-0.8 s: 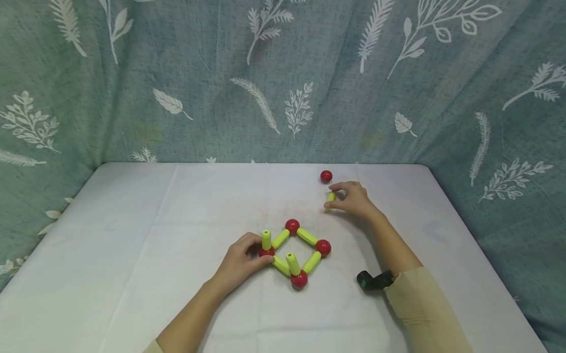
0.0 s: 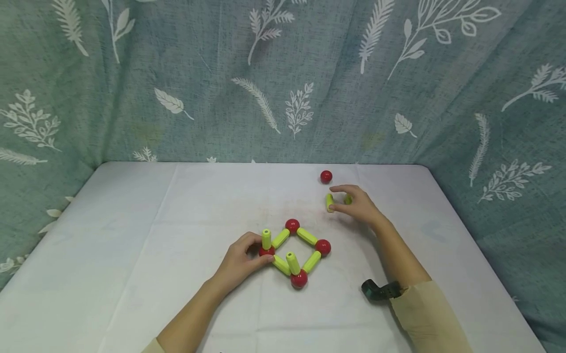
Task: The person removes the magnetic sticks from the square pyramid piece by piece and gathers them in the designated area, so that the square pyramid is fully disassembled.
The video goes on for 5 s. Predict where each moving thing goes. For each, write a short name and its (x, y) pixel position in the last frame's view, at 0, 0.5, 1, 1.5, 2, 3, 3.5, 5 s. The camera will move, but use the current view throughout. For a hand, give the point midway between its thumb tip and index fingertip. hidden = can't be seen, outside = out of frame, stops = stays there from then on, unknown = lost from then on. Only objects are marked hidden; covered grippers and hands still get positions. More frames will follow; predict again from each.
red magnetic ball: (299, 279) (300, 267) (309, 257) (310, 256) (312, 261) (309, 256) (309, 256) (317, 254)
red magnetic ball: (266, 253) (264, 250) (270, 254) (271, 258) (272, 260) (269, 255) (270, 255) (278, 261)
red magnetic ball: (293, 227) (283, 219) (276, 220) (270, 222) (276, 223) (273, 220) (273, 220) (275, 225)
red magnetic ball: (323, 248) (316, 234) (311, 222) (306, 219) (310, 225) (309, 221) stops
lime green magnetic stick: (293, 264) (293, 254) (301, 246) (310, 242) (315, 232) (348, 208) (365, 202) (364, 201)
lime green magnetic stick: (266, 239) (263, 236) (267, 242) (267, 246) (268, 247) (266, 242) (266, 242) (274, 248)
lime green magnetic stick: (281, 266) (281, 259) (288, 257) (291, 257) (292, 260) (290, 256) (290, 256) (298, 258)
lime green magnetic stick: (307, 236) (299, 227) (293, 221) (288, 221) (294, 225) stops
lime green magnetic stick: (311, 262) (309, 249) (308, 239) (307, 230) (311, 246) (309, 236) stops
left hand: (262, 253) (258, 249) (263, 256) (264, 260) (264, 261) (262, 256) (263, 256) (268, 264)
right hand: (318, 199) (301, 226) (285, 248) (295, 242) (302, 230) (333, 209) (351, 202) (348, 213)

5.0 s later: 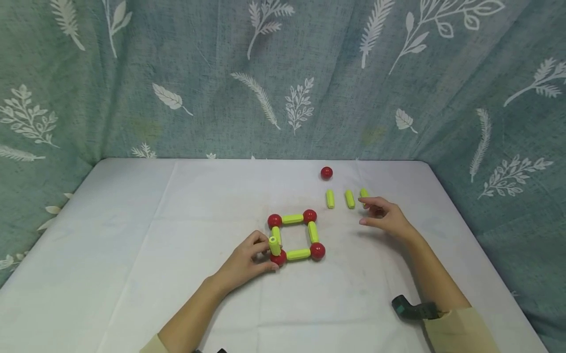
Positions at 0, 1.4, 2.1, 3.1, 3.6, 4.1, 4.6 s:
red magnetic ball: (317, 251) (318, 237) (307, 221) (301, 217) stops
red magnetic ball: (279, 258) (297, 270) (303, 260) (304, 252) stops
red magnetic ball: (275, 222) (265, 244) (264, 250) stops
red magnetic ball: (310, 217) (287, 216) (271, 216) (265, 217) stops
lime green magnetic stick: (274, 245) (294, 261) (302, 244) (323, 220) (327, 218) (355, 214) (378, 209)
lime green magnetic stick: (298, 255) (309, 251) hidden (302, 233) stops
lime green magnetic stick: (277, 234) (280, 256) (284, 255) stops
lime green magnetic stick: (293, 219) (278, 230) (269, 231) stops
lime green magnetic stick: (313, 232) (302, 227) (289, 219) (283, 218) stops
left hand: (269, 261) (264, 247) (263, 251) stops
right hand: (348, 209) (305, 236) (288, 244) (307, 219) (316, 216) (343, 215) (367, 207)

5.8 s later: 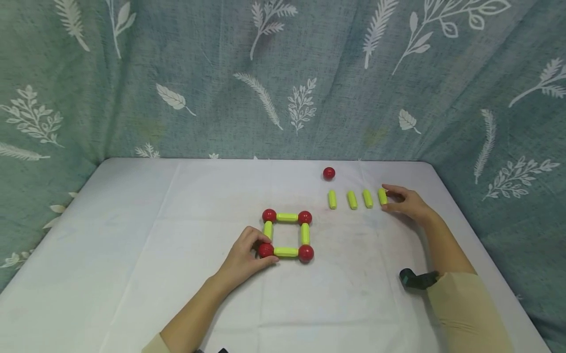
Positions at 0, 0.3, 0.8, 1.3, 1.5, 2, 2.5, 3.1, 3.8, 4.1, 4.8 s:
red magnetic ball: (306, 253) (306, 253) (306, 253) (306, 253) (306, 253) (304, 253) (305, 254) (308, 241) (321, 218) (338, 196) (351, 173)
right hand: (370, 196) (376, 194) (371, 201) (324, 220) (310, 228) (284, 253) (286, 253) (292, 241) (308, 216) (324, 194) (340, 170)

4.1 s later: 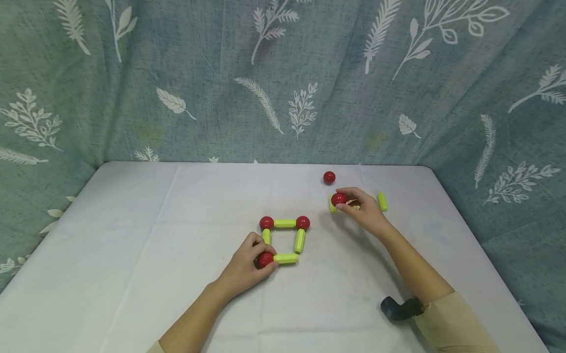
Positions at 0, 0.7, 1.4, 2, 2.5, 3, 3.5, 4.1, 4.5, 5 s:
red magnetic ball: (302, 224) (302, 224) (302, 224) (302, 224) (303, 223) (308, 229) (310, 231) (307, 232) (309, 230) (292, 239)
red magnetic ball: (339, 200) (351, 177) stops
red magnetic ball: (265, 260) (265, 259) (266, 259) (266, 259) (269, 263) (268, 264) (267, 264) (274, 271) (274, 274) (281, 302)
red magnetic ball: (266, 224) (266, 224) (266, 224) (266, 224) (266, 227) (271, 227) (273, 228) (271, 234) (272, 236) (262, 262)
lime green magnetic stick: (300, 240) (300, 240) (300, 240) (300, 240) (302, 240) (304, 247) (305, 249) (307, 250) (318, 241) (309, 246)
lime green magnetic stick: (286, 259) (286, 259) (286, 259) (286, 259) (289, 260) (288, 263) (288, 264) (294, 268) (294, 272) (298, 287)
lime green magnetic stick: (266, 237) (266, 237) (266, 237) (266, 237) (268, 241) (270, 241) (271, 242) (273, 248) (274, 250) (270, 281)
lime green magnetic stick: (285, 224) (285, 224) (285, 224) (285, 224) (285, 225) (289, 228) (292, 230) (290, 233) (291, 233) (278, 250)
left hand: (266, 261) (267, 260) (267, 260) (267, 260) (270, 266) (268, 265) (268, 265) (273, 273) (272, 275) (260, 251)
right hand: (325, 198) (340, 174) (338, 174) (340, 174) (335, 184) (308, 219) (292, 236) (291, 232) (299, 232) (287, 243)

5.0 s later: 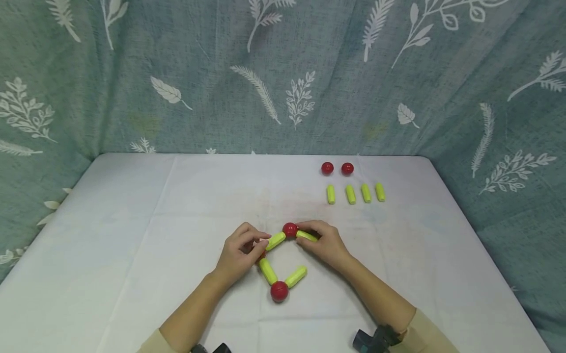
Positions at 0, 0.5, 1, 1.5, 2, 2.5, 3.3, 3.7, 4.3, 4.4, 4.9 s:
red magnetic ball: (290, 230) (279, 246) (274, 247) (274, 247) (274, 247) (273, 246) (269, 238) (264, 233) (270, 218) (273, 215) (271, 214)
red magnetic ball: (279, 291) (292, 314) (294, 313) (295, 312) (295, 312) (295, 312) (298, 296) (298, 286) (302, 265) stops
red magnetic ball: (260, 253) (256, 285) (254, 288) (254, 287) (254, 287) (254, 287) (256, 280) (255, 274) (262, 253) stops
lime green magnetic stick: (307, 236) (298, 246) (309, 237) (313, 236) (322, 232) (334, 220) stops
lime green magnetic stick: (296, 277) (301, 291) (301, 289) (301, 288) (301, 288) (301, 288) (302, 272) (299, 271) (309, 255) stops
lime green magnetic stick: (268, 272) (273, 299) (274, 300) (274, 299) (274, 299) (274, 299) (277, 288) (277, 280) (283, 260) (282, 258) (280, 256)
lime green magnetic stick: (276, 241) (266, 267) (264, 268) (264, 269) (264, 269) (264, 269) (263, 260) (260, 254) (267, 235) (269, 230) (267, 229)
left hand: (258, 242) (270, 246) (266, 247) (265, 247) (265, 247) (264, 245) (260, 237) (256, 231) (268, 247) (269, 252) (268, 256)
right hand: (285, 234) (277, 249) (287, 239) (293, 235) (304, 234) (318, 221) (304, 246) (286, 273) (294, 258) stops

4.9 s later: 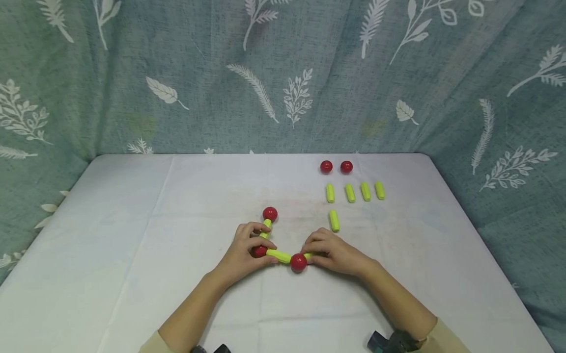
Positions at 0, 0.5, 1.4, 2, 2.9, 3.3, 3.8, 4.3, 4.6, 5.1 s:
red magnetic ball: (270, 214) (269, 214) (269, 214) (269, 214) (269, 214) (264, 211) (256, 211) stops
red magnetic ball: (298, 263) (299, 261) (299, 261) (299, 261) (299, 261) (300, 253) (299, 245) (300, 245) (301, 246) (299, 236)
lime green magnetic stick: (310, 257) (331, 253) (354, 250) (354, 247) (355, 220) stops
lime green magnetic stick: (279, 256) (279, 255) (279, 255) (279, 255) (281, 255) (280, 249) (280, 245) stops
left hand: (267, 256) (266, 255) (266, 254) (267, 254) (267, 253) (266, 249) (263, 246) stops
right hand: (293, 258) (313, 253) (339, 252) (340, 249) (342, 221) (341, 218) (310, 231) (280, 246) (283, 249) (281, 238)

